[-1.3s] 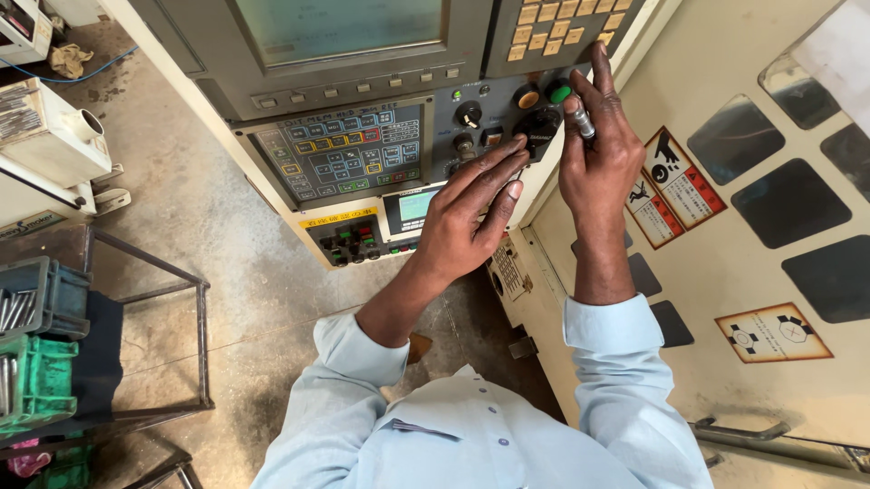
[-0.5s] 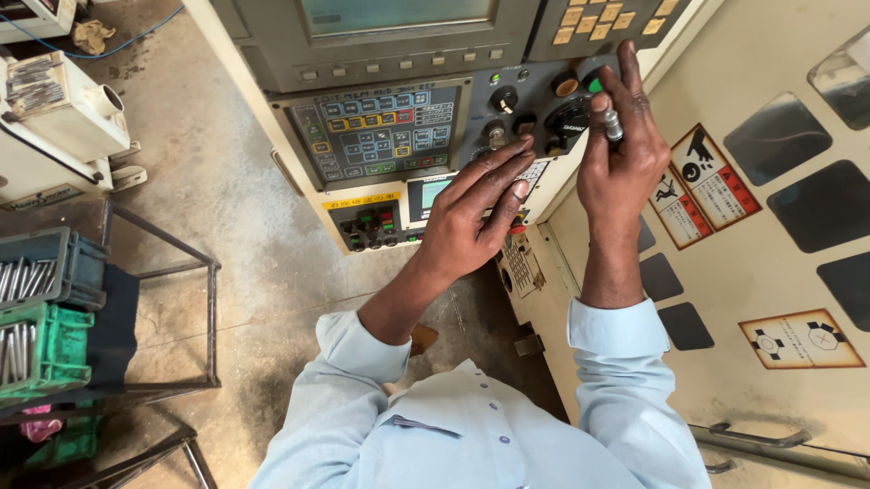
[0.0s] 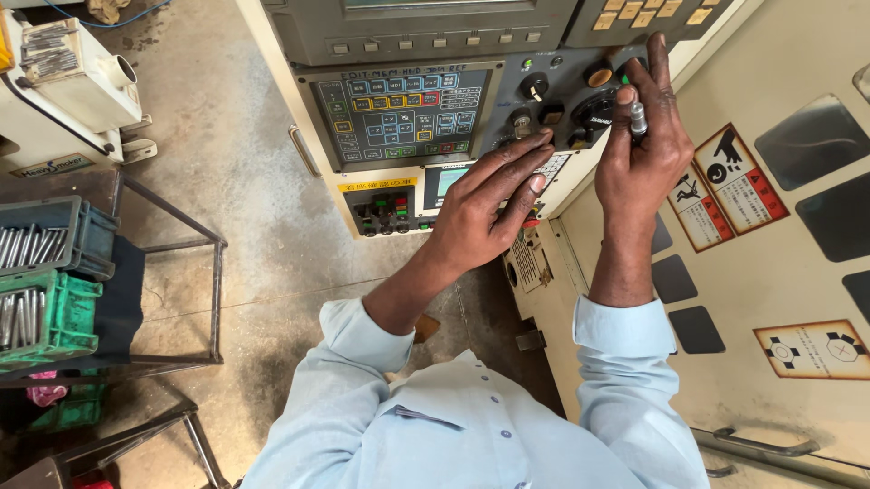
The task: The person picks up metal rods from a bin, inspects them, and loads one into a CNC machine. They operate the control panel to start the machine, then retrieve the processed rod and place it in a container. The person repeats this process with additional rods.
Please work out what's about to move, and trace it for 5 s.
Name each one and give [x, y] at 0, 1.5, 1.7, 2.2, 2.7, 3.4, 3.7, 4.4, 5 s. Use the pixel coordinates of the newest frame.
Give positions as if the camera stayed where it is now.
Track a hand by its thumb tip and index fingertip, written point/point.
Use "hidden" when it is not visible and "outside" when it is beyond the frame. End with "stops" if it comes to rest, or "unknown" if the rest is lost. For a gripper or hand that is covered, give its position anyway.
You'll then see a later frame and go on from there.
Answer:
machined steel rod: [636, 117] [495, 247] [485, 235] [499, 256] [608, 403] outside outside [711, 482] [716, 482]
cream sliding machine door: [775, 272] [775, 272] [775, 272] [775, 272] [775, 272] [735, 376] [723, 389] [716, 379] [703, 363]
cream sliding machine door: [788, 475] [788, 475] [788, 475] [788, 475] [788, 475] outside outside outside outside
left hand: [540, 183]/[550, 150] [473, 269]/[479, 252] [466, 269]/[472, 253] [481, 276]/[487, 261] [586, 343]/[599, 332] [779, 439]/[766, 432] [775, 439]/[752, 438] [778, 454]/[753, 450] [786, 458]/[760, 453]
right hand: [625, 86]/[627, 68] [496, 248]/[491, 232] [496, 232]/[485, 222] [500, 255]/[502, 236] [595, 385]/[597, 379] [706, 477]/[723, 478] [704, 467]/[716, 475] stops

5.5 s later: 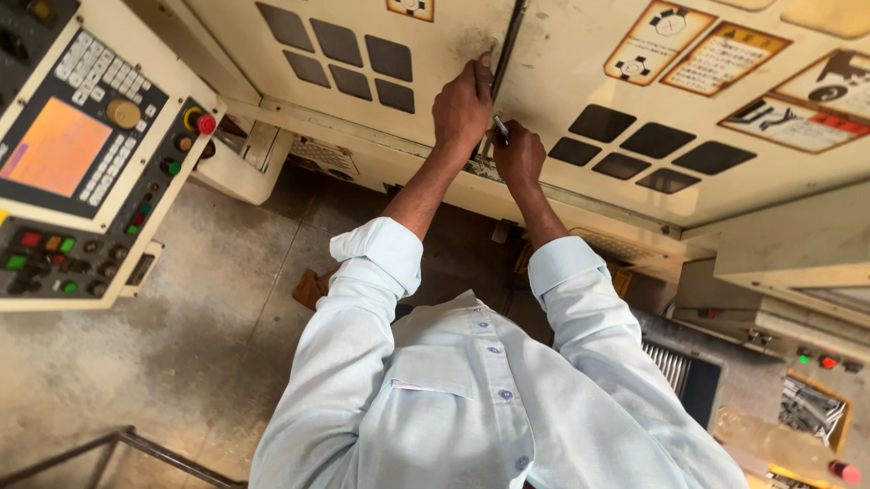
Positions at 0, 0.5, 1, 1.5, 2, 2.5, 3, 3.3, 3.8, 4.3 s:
machined steel rod: [500, 128] [539, 163] [562, 272] [595, 336] [648, 371] [669, 358] [630, 339] [628, 345] [626, 370] [616, 371]
small metal gauge: hidden hidden hidden hidden hidden hidden [562, 353] [593, 365] [624, 384] [617, 377]
cream sliding machine door: [374, 57] [393, 69] stops
cream sliding machine door: [666, 95] [602, 108] stops
left hand: [488, 58]/[488, 75] [497, 117]/[487, 94] [564, 278]/[575, 266] [609, 327]/[616, 327] [651, 384]/[658, 383] [660, 360]/[664, 361] [624, 340]/[631, 341] [623, 345]/[626, 347] [620, 365]/[624, 364] [615, 369]/[606, 362]
right hand: [484, 124]/[497, 125] [514, 156]/[522, 153] [549, 275]/[559, 261] [577, 340]/[581, 330] [621, 375]/[633, 367] [562, 357]/[580, 355] [560, 361]/[576, 353] [606, 372]/[602, 364] [646, 393]/[630, 375] [642, 385]/[617, 376]

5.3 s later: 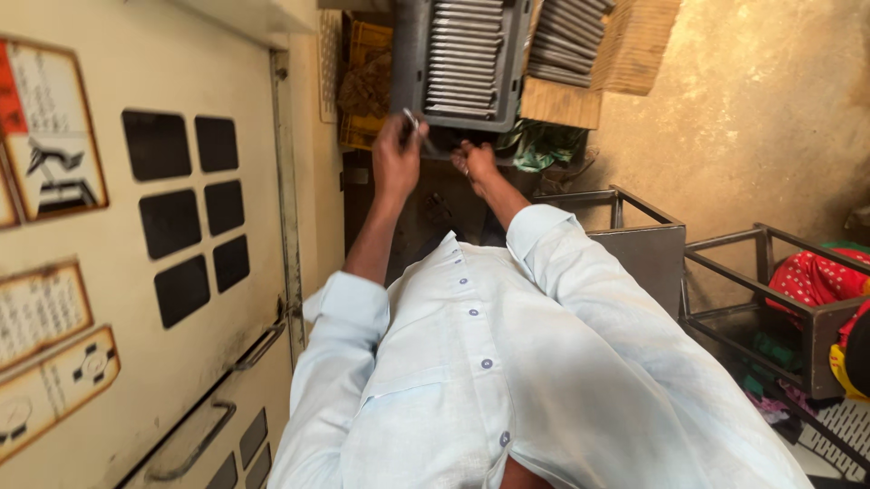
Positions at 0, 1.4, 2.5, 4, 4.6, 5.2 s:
machined steel rod: [412, 122] [473, 20] hidden hidden hidden hidden
plain steel rod: hidden hidden hidden [411, 223] [363, 345] [346, 327]
plain steel rod: hidden hidden hidden [422, 216] [364, 321] [348, 304]
left hand: [427, 119]/[421, 108] [472, 26]/outside [467, 87]/[463, 78] [429, 259]/[415, 252] [350, 367]/[347, 357] [338, 347]/[338, 346]
right hand: [457, 125]/[466, 124] [563, 74]/[564, 57] [530, 85]/[541, 58] [424, 229]/[405, 202] [377, 317]/[356, 323] [365, 297]/[338, 306]

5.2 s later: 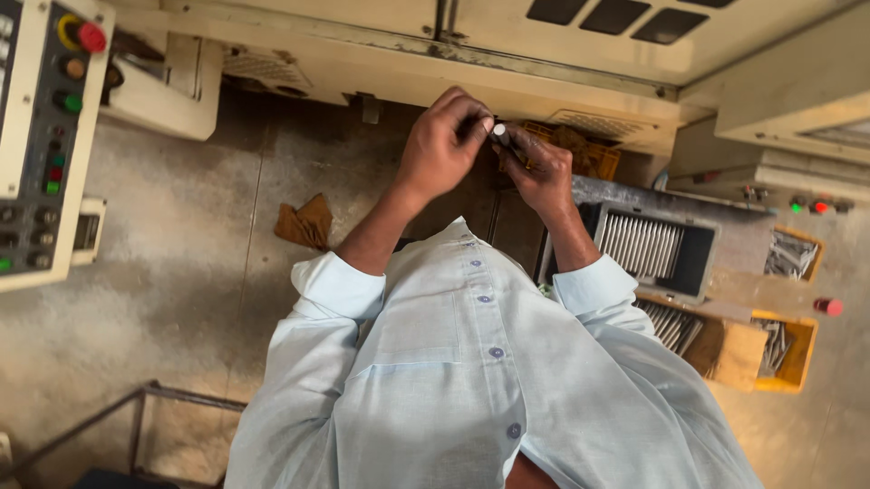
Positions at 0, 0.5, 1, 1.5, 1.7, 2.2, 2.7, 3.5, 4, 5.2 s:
plain steel rod: [491, 130] [475, 131] [456, 102] [418, 109] [399, 112] [330, 126] [320, 160] [276, 190] [297, 170] [364, 152]
plain steel rod: [502, 134] [487, 132] [466, 103] [431, 109] [410, 112] [343, 126] [330, 157] [348, 148] [364, 117] [372, 146]
left hand: [487, 121]/[485, 121] [427, 108]/[416, 86] [462, 173]/[460, 125] [429, 174]/[424, 139] [409, 177]/[405, 145] [333, 193]/[332, 169] [317, 220]/[314, 204] [280, 218]/[284, 199] [279, 183]/[291, 173] [354, 146]/[326, 115]
right hand: [502, 152]/[507, 124] [477, 138]/[479, 111] [465, 101]/[455, 86] [435, 103]/[420, 90] [412, 105]/[399, 93] [345, 126]/[341, 106] [325, 178]/[333, 143] [340, 155]/[341, 121] [358, 125]/[349, 89] [376, 154]/[359, 126]

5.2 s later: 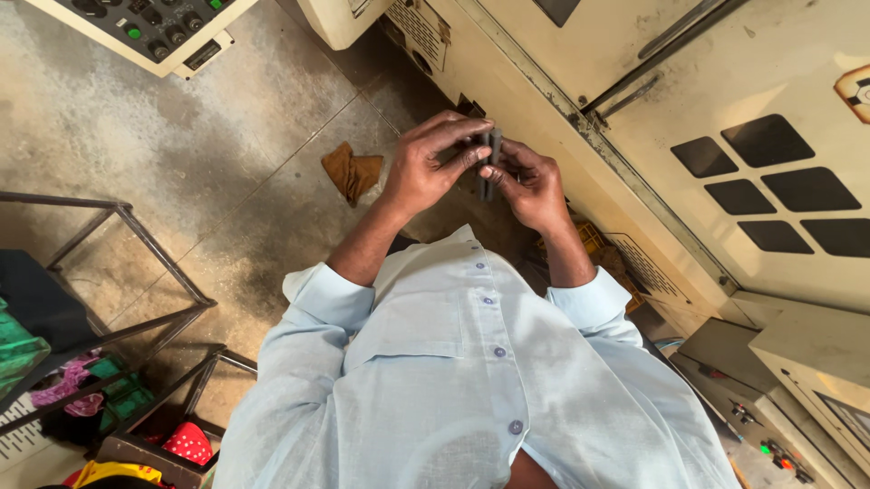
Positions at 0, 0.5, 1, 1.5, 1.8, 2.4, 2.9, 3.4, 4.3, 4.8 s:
plain steel rod: [484, 163] [483, 173] [473, 171] [484, 150] [456, 153] [444, 168] [454, 169] [449, 161] [403, 125] [383, 123]
plain steel rod: [493, 163] [492, 173] [482, 171] [492, 152] [465, 155] [453, 170] [463, 171] [458, 163] [412, 127] [391, 125]
left hand: [486, 154]/[487, 116] [488, 154]/[492, 129] [482, 151]/[481, 115] [476, 208]/[485, 177] [448, 212]/[456, 182] [438, 228]/[456, 199] [445, 226]/[465, 197] [440, 221]/[458, 187] [392, 183]/[410, 149] [367, 176]/[384, 143]
right hand: [487, 170]/[490, 139] [486, 174]/[489, 142] [478, 166]/[488, 108] [495, 136]/[508, 95] [465, 139]/[476, 92] [455, 155]/[459, 113] [467, 153]/[475, 112] [460, 146]/[466, 104] [415, 111]/[420, 68] [399, 110]/[405, 75]

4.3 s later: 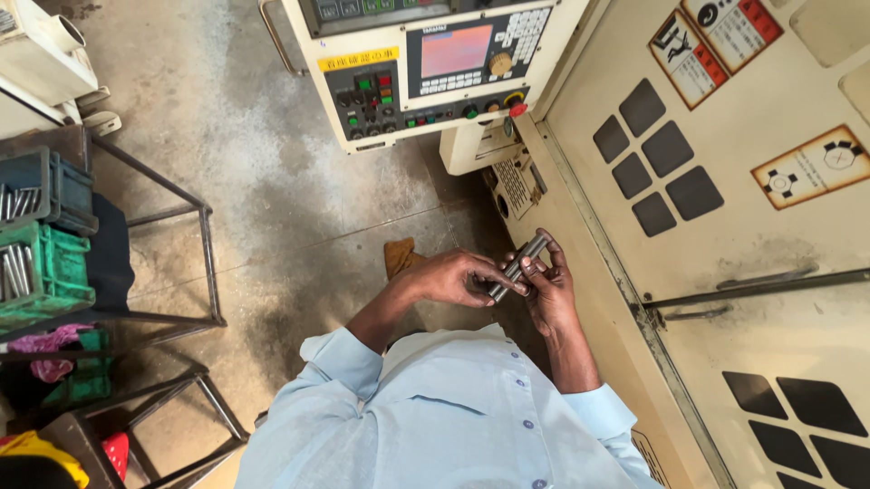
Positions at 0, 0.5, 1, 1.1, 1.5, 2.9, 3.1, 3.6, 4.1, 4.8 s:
plain steel rod: [514, 268] [497, 258] [489, 267] [487, 269] [478, 269] [479, 258] [485, 259] [494, 268] [503, 278] [507, 282]
plain steel rod: [521, 272] [504, 263] [495, 272] [493, 274] [484, 274] [485, 264] [491, 265] [499, 275] [508, 284] [513, 287]
left hand: [488, 308]/[519, 290] [469, 293]/[499, 276] [462, 303]/[488, 285] [460, 305]/[485, 288] [452, 303]/[478, 286] [457, 294]/[476, 271] [461, 293]/[480, 253] [480, 297]/[484, 266] [492, 300]/[490, 278] [500, 305]/[492, 298]
right hand: [526, 261]/[539, 231] [511, 254]/[523, 231] [502, 263]/[515, 237] [500, 265]/[513, 239] [493, 266]/[506, 240] [487, 262]/[510, 233] [490, 264]/[517, 234] [496, 273]/[525, 244] [508, 280]/[535, 253] [522, 279]/[528, 265]

